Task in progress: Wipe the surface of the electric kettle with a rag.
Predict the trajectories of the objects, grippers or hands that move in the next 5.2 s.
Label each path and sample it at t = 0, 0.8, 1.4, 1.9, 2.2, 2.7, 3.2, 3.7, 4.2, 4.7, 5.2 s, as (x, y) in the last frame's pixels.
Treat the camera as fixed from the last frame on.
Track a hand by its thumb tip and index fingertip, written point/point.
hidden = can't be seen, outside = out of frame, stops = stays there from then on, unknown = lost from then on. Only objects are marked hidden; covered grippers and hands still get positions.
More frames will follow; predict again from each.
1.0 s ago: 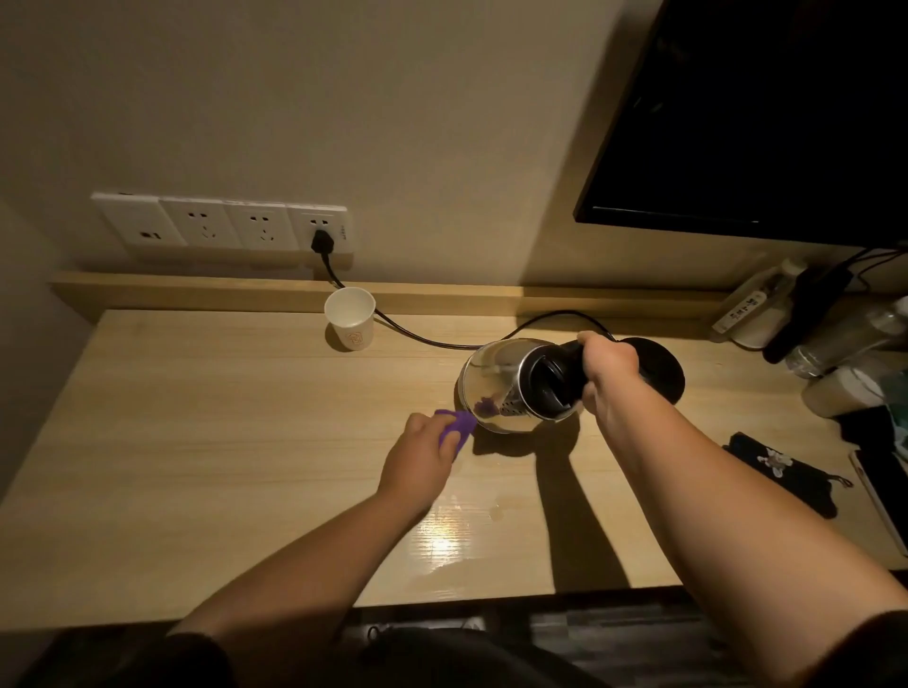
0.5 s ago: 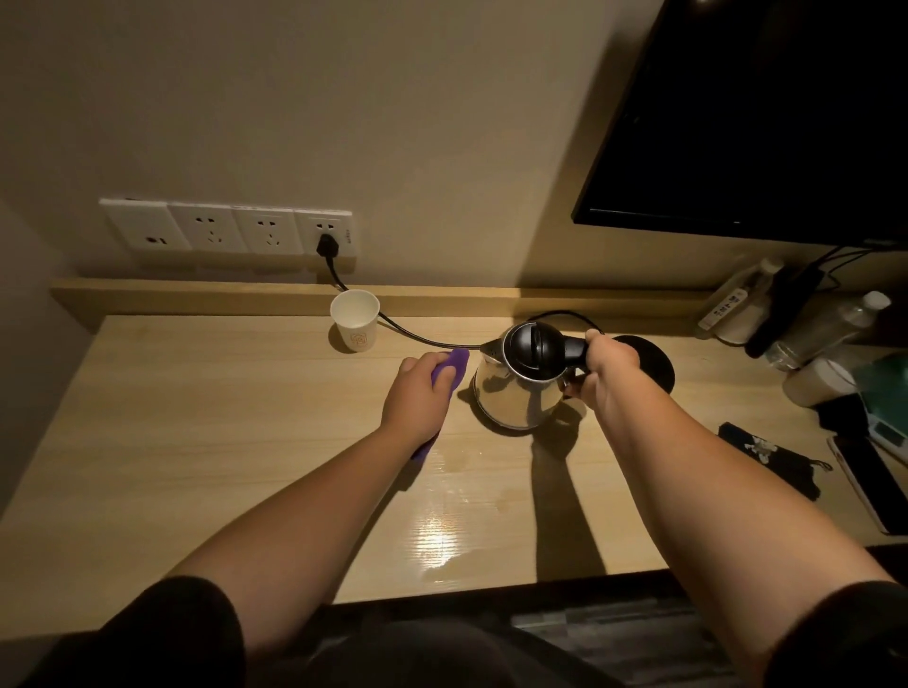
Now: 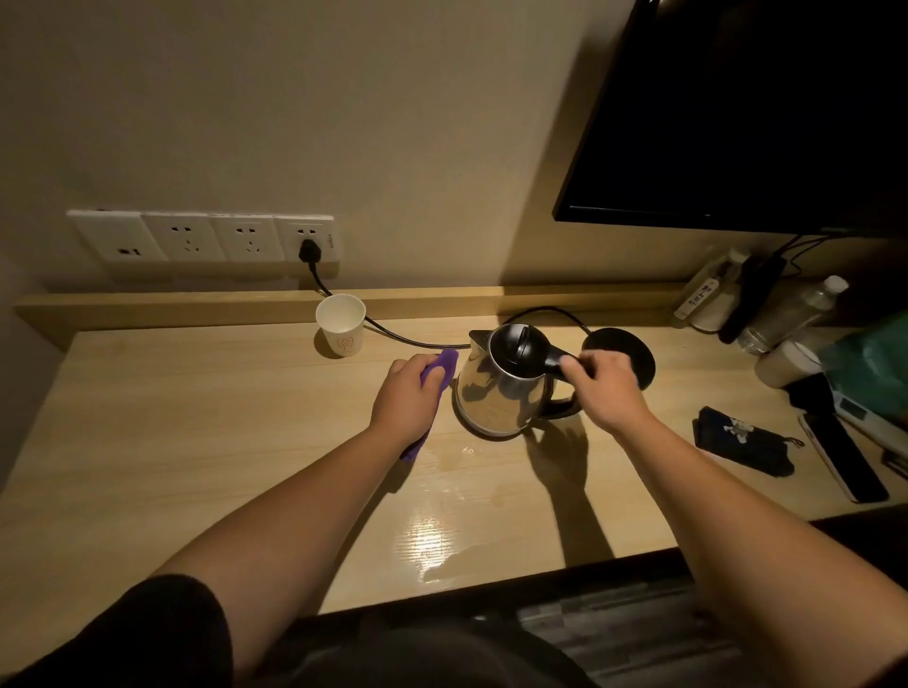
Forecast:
stainless steel electric kettle: (508, 382) (540, 376) (550, 380) (546, 376) (545, 378) (533, 370) (533, 372) (528, 367) (518, 366) (517, 368) (517, 376)
purple rag: (440, 379) (509, 342) (540, 330) (542, 328) (548, 344) (492, 342) (524, 365) (533, 358) (495, 390) (455, 353) (471, 352)
left hand: (434, 365)/(431, 351) (505, 335)/(501, 321) (539, 326)/(529, 326) (544, 335)/(535, 325) (546, 369)/(542, 342) (493, 348)/(480, 333) (515, 411)/(526, 363) (531, 390)/(534, 356) (469, 440)/(503, 395) (450, 352)/(451, 346) (467, 341)/(470, 351)
right hand: (561, 353)/(574, 359) (603, 366)/(589, 388) (608, 371)/(597, 390) (597, 364)/(583, 387) (599, 367)/(581, 388) (598, 361)/(577, 386) (599, 359)/(572, 384) (593, 350)/(567, 379) (585, 343)/(562, 371) (581, 338)/(572, 368) (585, 348)/(579, 379)

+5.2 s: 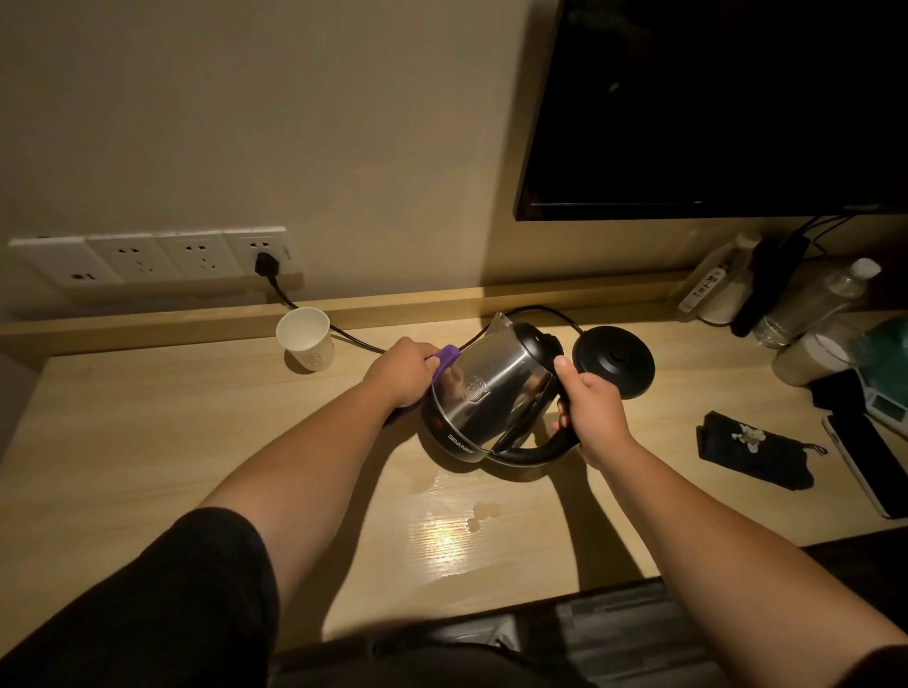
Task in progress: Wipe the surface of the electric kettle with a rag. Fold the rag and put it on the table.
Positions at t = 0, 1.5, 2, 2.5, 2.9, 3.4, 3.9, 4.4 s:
stainless steel electric kettle: (491, 390) (554, 393) (578, 392) stops
purple rag: (440, 366) (451, 493) (451, 509) (357, 583) (272, 625) (329, 534) (341, 560) (335, 567)
left hand: (433, 355)/(440, 365) (464, 459)/(473, 448) (470, 464)/(481, 462) (392, 528)/(394, 535) (250, 623)/(258, 607) (282, 548)/(295, 535) (307, 642)/(306, 573) (295, 635)/(308, 575)
right hand: (558, 361)/(554, 395) (593, 362)/(610, 378) (631, 354)/(629, 338) (403, 554)/(382, 506) (300, 593)/(304, 571) (375, 532)/(374, 522) (397, 640)/(414, 589) (380, 630)/(378, 563)

